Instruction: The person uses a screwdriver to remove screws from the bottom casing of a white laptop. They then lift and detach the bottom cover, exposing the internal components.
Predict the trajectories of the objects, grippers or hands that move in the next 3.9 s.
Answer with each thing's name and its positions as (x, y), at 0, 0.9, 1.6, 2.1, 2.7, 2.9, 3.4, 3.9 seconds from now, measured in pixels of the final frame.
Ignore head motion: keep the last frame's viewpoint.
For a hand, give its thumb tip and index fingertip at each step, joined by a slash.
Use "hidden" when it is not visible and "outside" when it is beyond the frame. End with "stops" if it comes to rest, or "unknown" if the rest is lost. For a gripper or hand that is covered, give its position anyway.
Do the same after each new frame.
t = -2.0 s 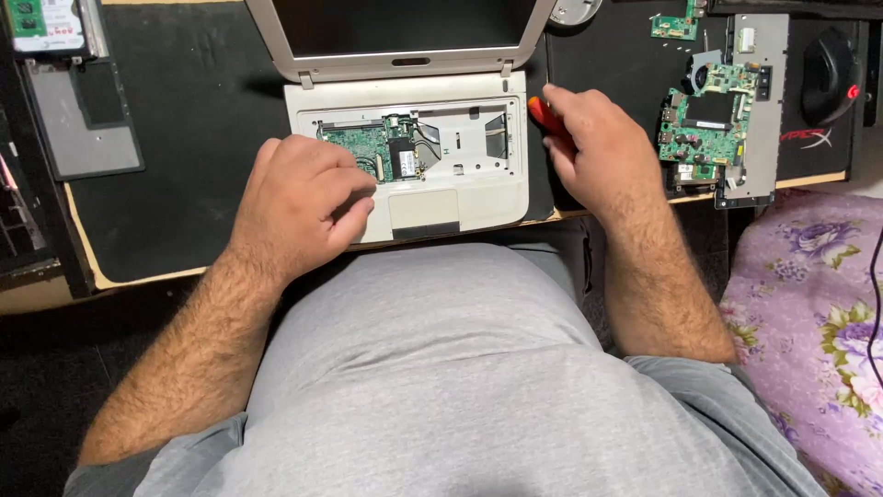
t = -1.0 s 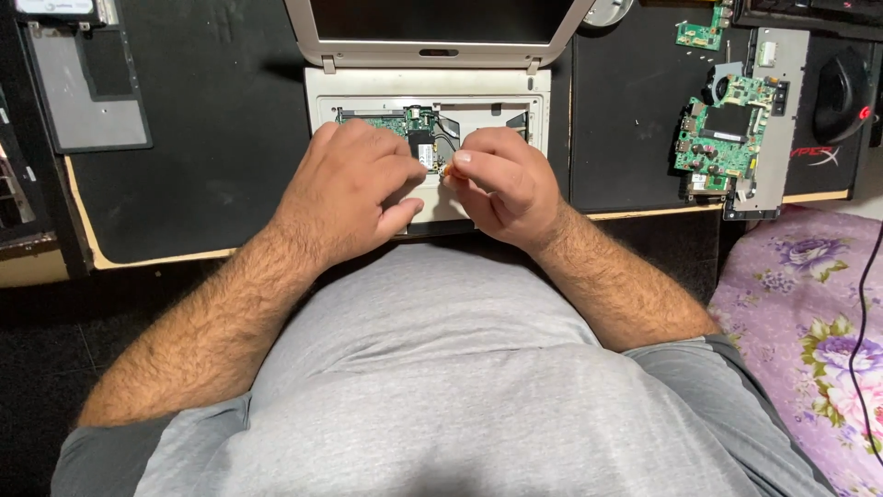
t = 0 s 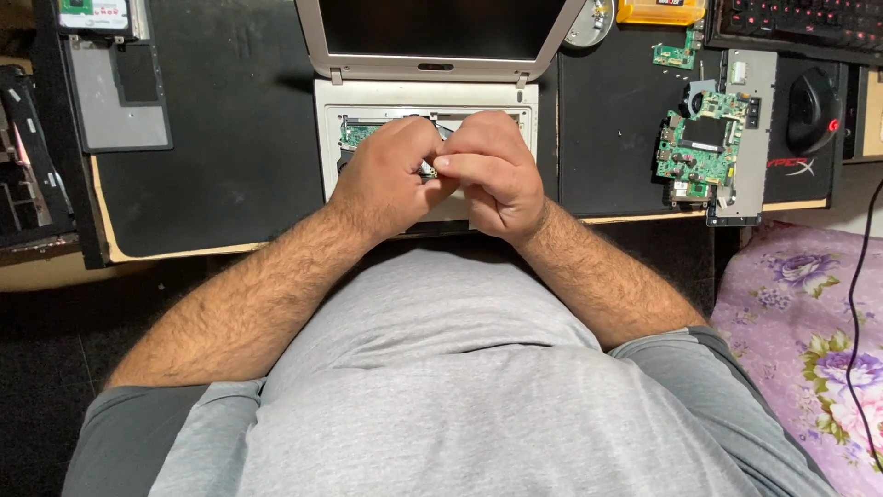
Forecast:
left hand: (454, 160)/(436, 167) (477, 181)/(441, 171) (463, 182)/(460, 179) (451, 186)/(459, 180) (460, 181)/(443, 179) (451, 175)/(439, 173) (444, 183)/(446, 175) (456, 182)/(447, 185)
right hand: (453, 177)/(429, 168) (440, 192)/(433, 169) (449, 191)/(437, 164) (454, 183)/(439, 164) (433, 187)/(433, 174) (439, 182)/(431, 175) (447, 194)/(428, 172) (448, 188)/(432, 164)

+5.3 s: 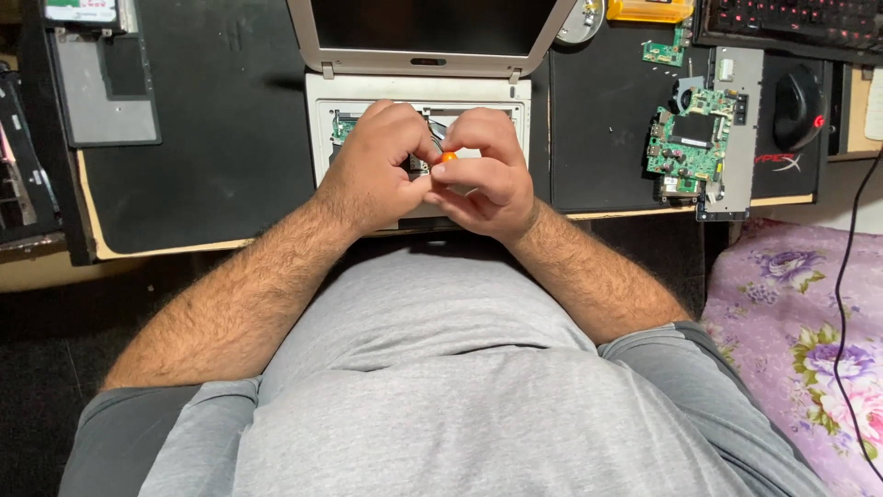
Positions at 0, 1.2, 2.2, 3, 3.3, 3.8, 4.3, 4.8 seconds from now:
left hand: (444, 171)/(428, 164) (448, 171)/(435, 165) (437, 177)/(454, 131) (439, 179)/(456, 111) stops
right hand: (425, 192)/(434, 172) (432, 173)/(433, 159) (430, 183)/(433, 166) (437, 185)/(432, 169) (429, 190)/(425, 173) stops

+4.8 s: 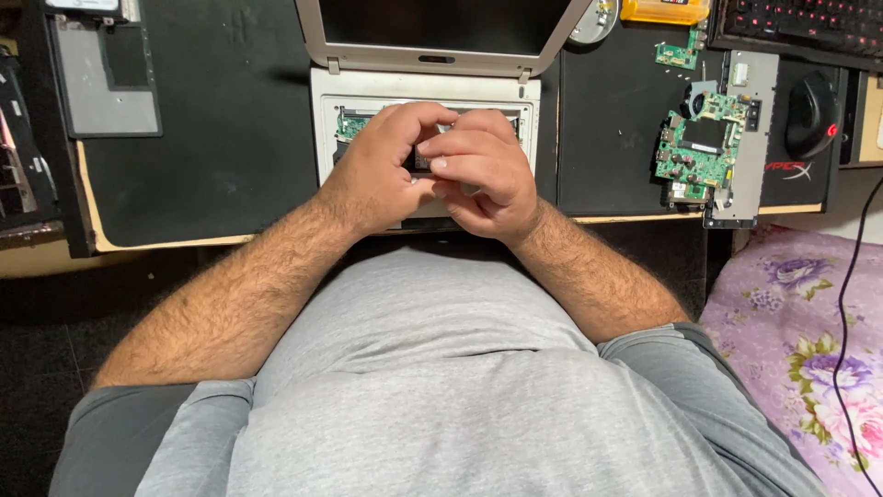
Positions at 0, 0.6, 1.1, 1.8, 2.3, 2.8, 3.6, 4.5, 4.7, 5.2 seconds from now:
orange-handled screwdriver: (444, 160) (454, 158) (451, 155) (451, 169) (454, 170) (456, 171) (457, 168) (450, 170) (453, 169) (461, 171)
right hand: (433, 187)/(428, 167) (430, 190)/(427, 169) (428, 186)/(427, 162) (436, 179)/(433, 153) stops

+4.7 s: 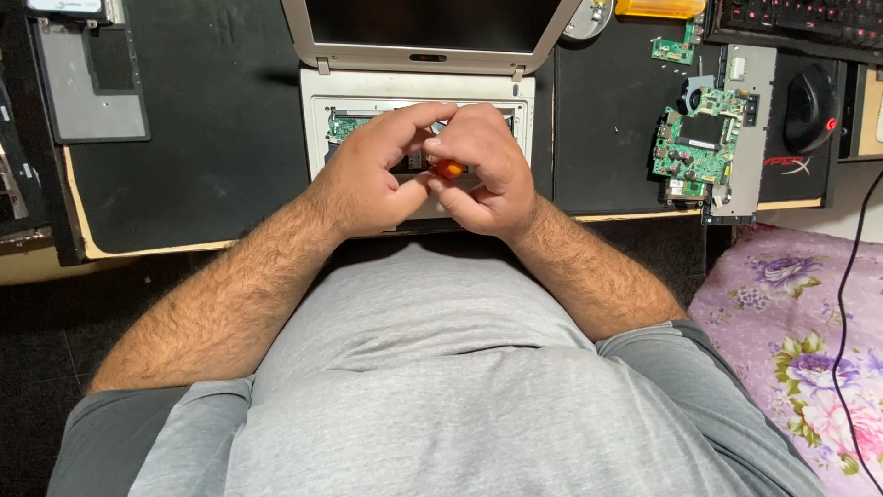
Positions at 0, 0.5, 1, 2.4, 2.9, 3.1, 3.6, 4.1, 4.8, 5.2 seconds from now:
left hand: (437, 178)/(453, 108) (435, 180)/(455, 108) (443, 188)/(452, 108) (393, 144)/(391, 118) (397, 149)/(409, 132) (400, 151)/(411, 134) (401, 154)/(417, 140) (403, 157)/(417, 144) (406, 157)/(418, 145) (418, 177)/(444, 129)
right hand: (426, 179)/(423, 146) (428, 178)/(425, 148) (425, 184)/(420, 155) (437, 166)/(440, 150) (441, 159)/(445, 144) (465, 163)/(446, 140) (454, 158)/(443, 140) (462, 166)/(437, 156) (435, 170)/(438, 154) (439, 163)/(435, 145)

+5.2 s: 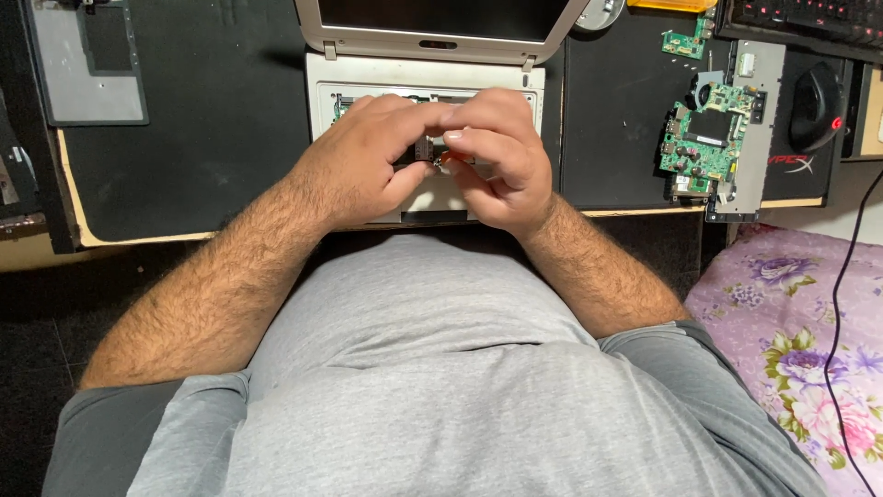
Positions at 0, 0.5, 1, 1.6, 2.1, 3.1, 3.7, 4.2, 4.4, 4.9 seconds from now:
orange-handled screwdriver: (454, 157) (448, 161) (456, 168) (455, 168) (458, 169) (459, 170) (459, 167) (467, 163) (478, 155) (452, 156)
left hand: (427, 169)/(454, 120) (444, 171)/(445, 160) (450, 168)/(442, 169) (448, 169)/(439, 165) (450, 173)/(442, 169) (450, 176)/(448, 175) (445, 171)/(442, 175) (448, 162)/(436, 145) (383, 136)/(372, 126) (306, 149)/(345, 133)
right hand: (451, 154)/(448, 136) (453, 162)/(446, 144) (442, 178)/(439, 155) (443, 179)/(440, 153) (441, 174)/(440, 152) (441, 177)/(439, 153) (439, 176)/(440, 151) (447, 170)/(449, 147) (472, 154)/(480, 127) (455, 163)/(464, 137)

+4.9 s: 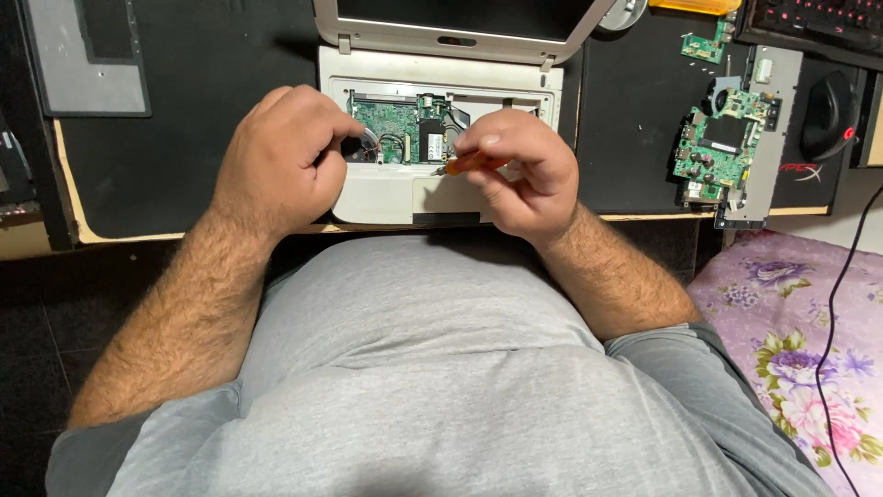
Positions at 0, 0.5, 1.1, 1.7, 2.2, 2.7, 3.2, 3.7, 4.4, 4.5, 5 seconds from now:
orange-handled screwdriver: (472, 163) (386, 149) (412, 89) (379, 84) (348, 75) (351, 72) (347, 72) (349, 75) (351, 87) stops
left hand: (318, 149)/(358, 133) (297, 134)/(339, 100) (313, 135)/(326, 81) (326, 138)/(326, 67) (329, 141)/(333, 75) (327, 140)/(332, 76) (328, 139)/(328, 74) (360, 86)/(354, 93) (370, 98)/(343, 95) (383, 98)/(342, 88) (369, 103)/(336, 94)
right hand: (474, 170)/(486, 144) (403, 162)/(401, 143) (429, 102)/(432, 72) (402, 107)/(400, 80) (372, 93)/(362, 76) (366, 84)/(359, 66) (333, 92)/(329, 38) (353, 59)/(333, 60) (342, 101)/(335, 73) (339, 107)/(330, 75) (338, 106)/(324, 78)

